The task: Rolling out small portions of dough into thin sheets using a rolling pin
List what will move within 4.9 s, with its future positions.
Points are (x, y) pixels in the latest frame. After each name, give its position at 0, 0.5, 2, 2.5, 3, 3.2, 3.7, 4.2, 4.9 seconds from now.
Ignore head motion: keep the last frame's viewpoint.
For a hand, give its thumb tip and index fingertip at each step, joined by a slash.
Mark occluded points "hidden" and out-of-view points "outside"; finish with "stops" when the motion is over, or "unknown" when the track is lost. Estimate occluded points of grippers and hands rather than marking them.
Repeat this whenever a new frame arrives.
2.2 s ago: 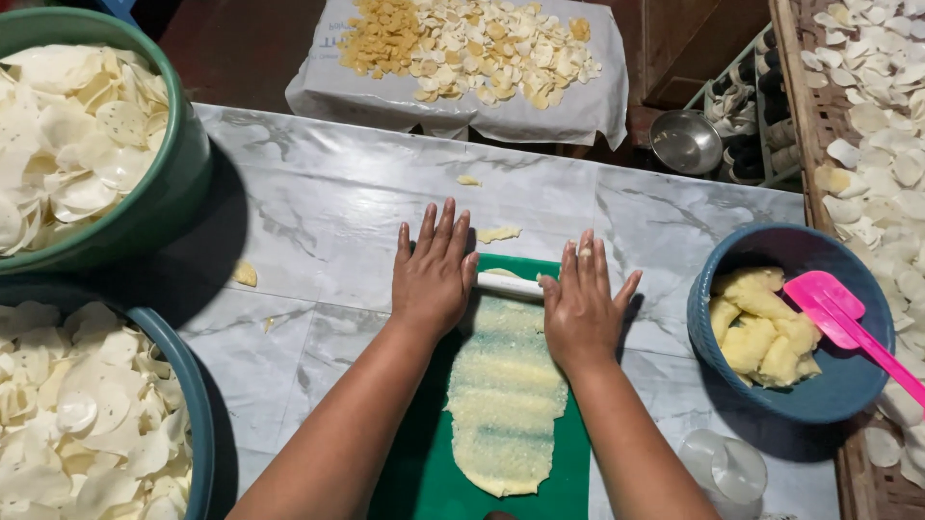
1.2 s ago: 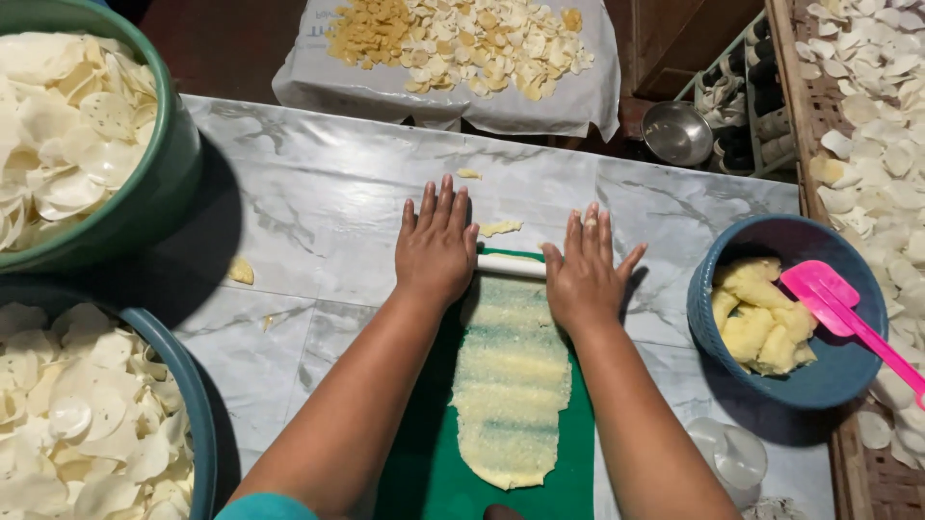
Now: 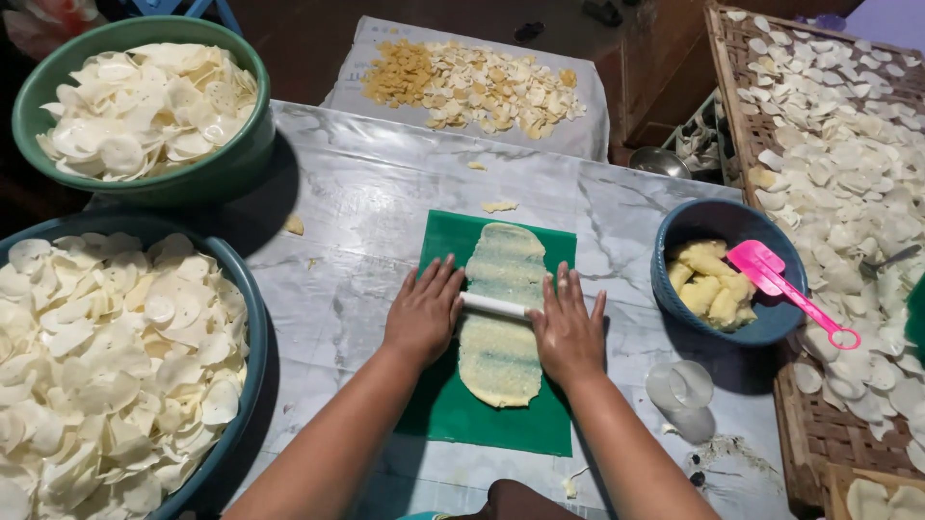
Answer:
white rolling pin: (491, 305) (493, 332) (490, 415) (449, 350) (393, 314) (393, 314) (389, 314) stops
pink spatula: (789, 290) (789, 290) (789, 290) (789, 290) (789, 290) (789, 290) (789, 290) (753, 263) (776, 280)
left hand: (463, 301)/(463, 272) (465, 297)/(457, 261) (429, 431)/(448, 393) (397, 402)/(396, 373) (402, 363)/(387, 336) (401, 364)/(385, 338) stops
right hand: (533, 311)/(549, 278) (529, 304)/(544, 274) (530, 451)/(544, 404) (664, 429)/(648, 431) (722, 278)/(729, 256) (693, 275)/(719, 252) (723, 258)/(725, 251) (733, 276)/(726, 257) (697, 295)/(702, 286)

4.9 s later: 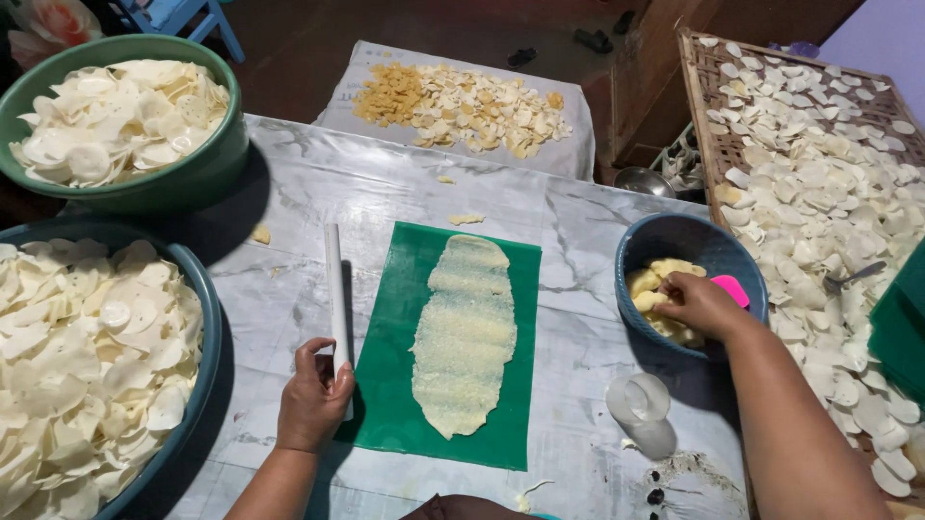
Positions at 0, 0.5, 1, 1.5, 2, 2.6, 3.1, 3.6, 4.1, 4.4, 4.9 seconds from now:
white rolling pin: (338, 321) (336, 320) (334, 318) (332, 319) (331, 318) (327, 318) (329, 313) (336, 317) (342, 306) (399, 317) (409, 323)
pink spatula: (734, 293) (711, 295) (729, 322) stops
small strip of yellow dough: hidden hidden hidden hidden (711, 268) (732, 275) (411, 305) (408, 310) (408, 321) stops
left hand: (347, 368)/(331, 343) (344, 368)/(328, 344) (342, 368)/(326, 342) (340, 367)/(324, 343) (341, 367)/(324, 343) (338, 367)/(321, 343) (338, 367)/(323, 340) (338, 370)/(328, 345) (331, 358)/(333, 328) (341, 344)/(363, 318) (375, 317)/(377, 281)
right hand: (659, 307)/(664, 298) (706, 325)/(705, 291) (684, 328)/(686, 313) (657, 282)/(682, 275) (697, 277)/(706, 271) (730, 268)/(750, 249) (403, 319)/(432, 301) (418, 316)/(419, 310) (432, 338)/(424, 333) (441, 315)/(440, 290) (444, 330)/(465, 298)

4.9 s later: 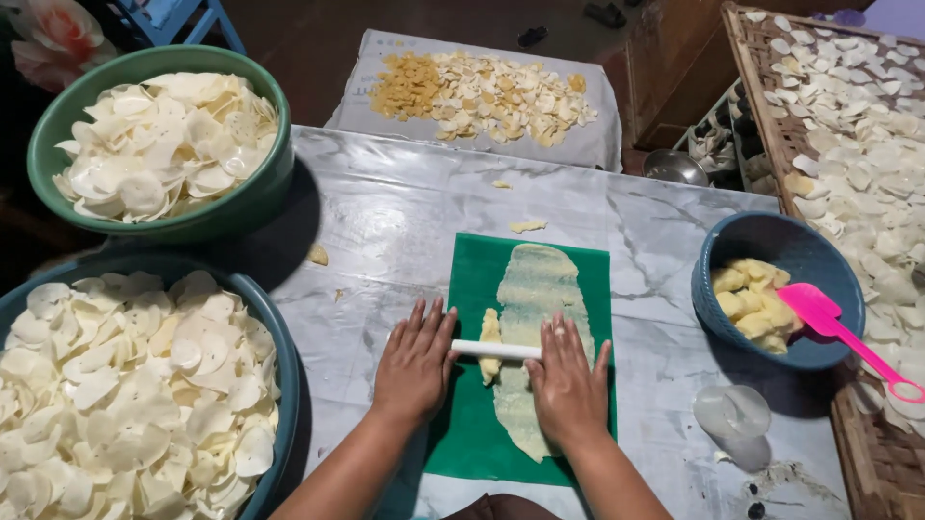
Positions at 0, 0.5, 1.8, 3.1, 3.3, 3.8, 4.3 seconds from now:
white rolling pin: (491, 350) (493, 357) (495, 343) (490, 378) (485, 402) (487, 363) (490, 329)
left hand: (458, 346)/(454, 307) (446, 364)/(458, 345) (463, 314)/(453, 278) (466, 361)/(454, 320) (453, 405)/(452, 360) (462, 355)/(448, 314) (461, 308)/(454, 274)
right hand: (527, 354)/(544, 318) (543, 378)/(532, 343) (527, 321)/(542, 288) (524, 362)/(540, 322) (522, 414)/(534, 368) (503, 381)/(522, 335) (526, 344)/(519, 322)

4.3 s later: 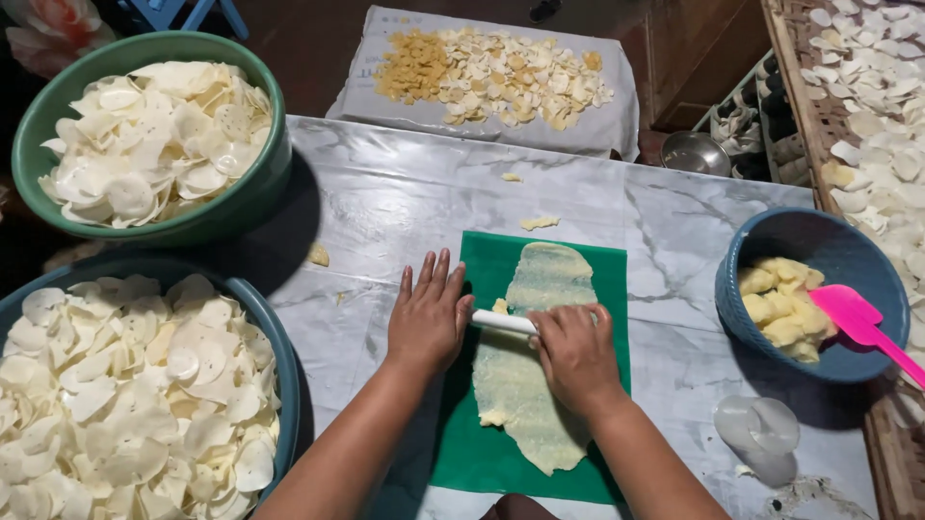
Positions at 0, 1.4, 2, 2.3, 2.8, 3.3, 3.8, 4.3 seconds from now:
white rolling pin: (499, 321) (506, 331) (504, 382) (500, 401) (498, 416) (489, 444) (484, 422) (485, 423)
left hand: (469, 298)/(462, 264) (465, 279)/(450, 245) (459, 404)/(458, 359) (429, 415)/(452, 388) (459, 417)/(460, 376) (439, 451)/(453, 428) (439, 437)/(446, 415) (442, 436)/(446, 415)
right hand: (536, 336)/(529, 314) (555, 290)/(572, 259) (552, 412)/(563, 364) (567, 429)/(556, 398) (531, 429)/(555, 378) (779, 330)/(784, 313) (775, 283)/(800, 284) (771, 281)/(796, 283)

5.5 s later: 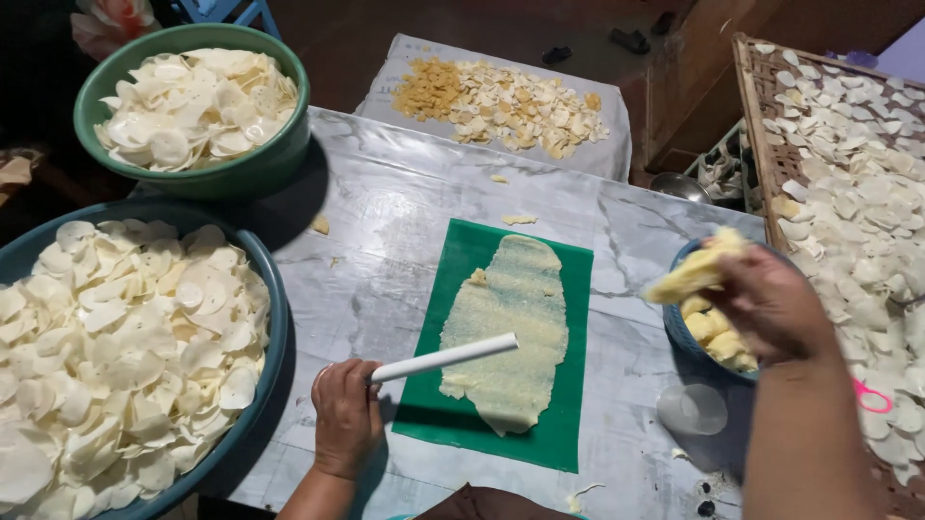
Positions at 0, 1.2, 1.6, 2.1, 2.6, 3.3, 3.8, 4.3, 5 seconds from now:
white rolling pin: (423, 363) (453, 315) (451, 314) (456, 315) (443, 327) (446, 349) (438, 350) (452, 329) (464, 299)
thick piece of yellow dough: (694, 270) (442, 318) stops
left hand: (375, 387)/(378, 366) (421, 317)/(421, 302) (421, 310)/(419, 274) (416, 319)/(423, 308) (415, 324)/(414, 288) (422, 310)/(417, 281) (421, 314)/(416, 282) (416, 328)/(424, 317) (438, 258)/(435, 235)
right hand: (722, 261)/(706, 248) (481, 327)/(495, 307) (478, 329)/(500, 292) (491, 340)/(493, 324) (468, 353)/(493, 316) (479, 322)/(498, 298) (463, 333)/(492, 302) (488, 356)/(482, 329) (498, 269)/(522, 249)

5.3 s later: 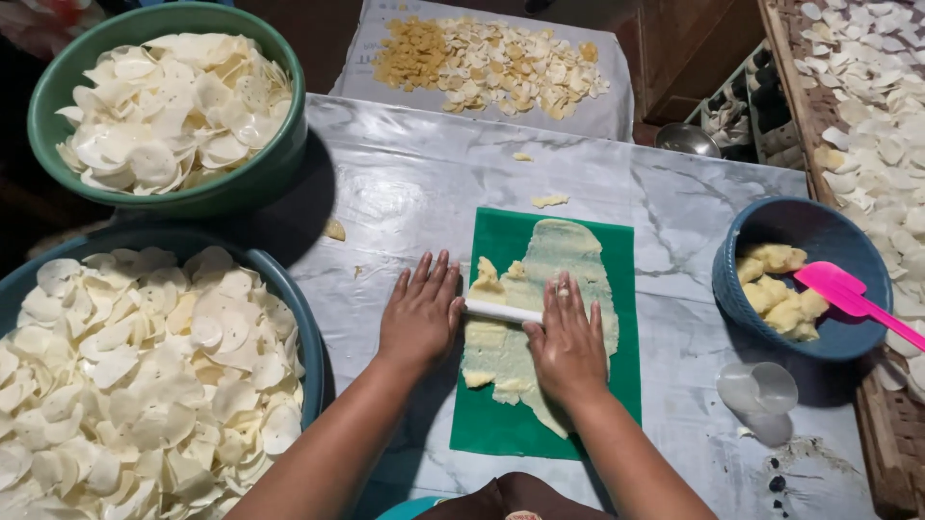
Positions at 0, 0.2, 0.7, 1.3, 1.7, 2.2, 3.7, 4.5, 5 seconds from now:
white rolling pin: (496, 311) (494, 297) (495, 318) (491, 337) (491, 364) (484, 386) (482, 467) (493, 341) (490, 287)
left hand: (463, 296)/(457, 265) (458, 263)/(448, 234) (456, 267)/(446, 234) (455, 302)/(446, 266) (451, 315)/(438, 271) (448, 331)/(432, 290) (434, 474)/(445, 449) (454, 333)/(449, 296) (454, 228)/(439, 199)
right hand: (526, 316)/(548, 283) (531, 278)/(554, 249) (537, 275)/(561, 251) (529, 305)/(552, 277) (531, 315)/(553, 285) (525, 338)/(541, 304) (543, 478)/(534, 454) (526, 354)/(544, 315) (520, 244)/(542, 211)

